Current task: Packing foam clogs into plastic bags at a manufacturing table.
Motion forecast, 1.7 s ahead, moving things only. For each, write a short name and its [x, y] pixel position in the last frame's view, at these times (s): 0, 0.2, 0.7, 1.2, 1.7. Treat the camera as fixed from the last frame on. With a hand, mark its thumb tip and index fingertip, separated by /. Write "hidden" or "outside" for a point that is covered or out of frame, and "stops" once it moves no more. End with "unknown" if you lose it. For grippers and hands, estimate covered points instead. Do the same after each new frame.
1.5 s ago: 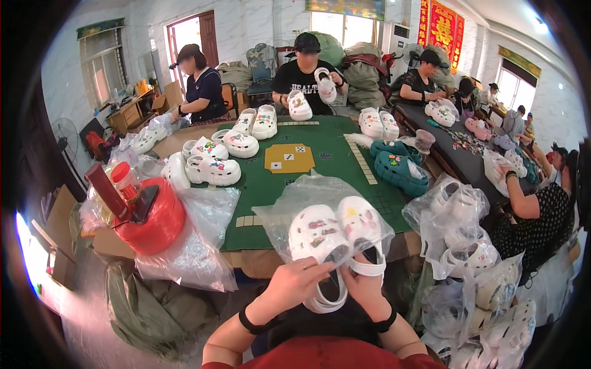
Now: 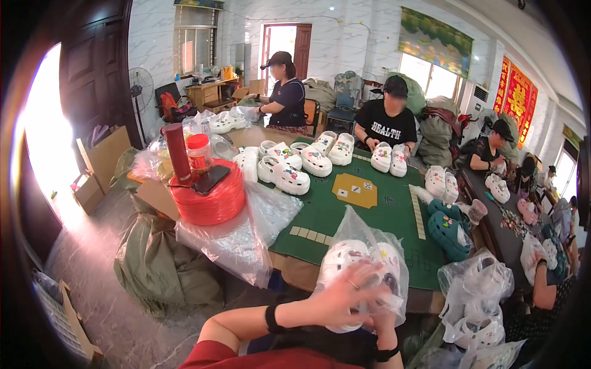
white foam clog with charms: [344, 277] [348, 280] [340, 255] [336, 252] [336, 250]
white foam clog with charms: [386, 275] [388, 278] [377, 253] [373, 256] [372, 256]
clear plastic bag: [366, 254] [370, 259] [356, 256] stops
left hand: [371, 321]/[388, 292] [344, 295]/[342, 266] [318, 285]/[328, 263] [334, 296]/[325, 257] [335, 290]/[329, 251]
right hand: [362, 297]/[372, 281] [367, 290]/[376, 277] [361, 267]/[366, 259] [377, 310]/[382, 297] [361, 298]/[390, 263]

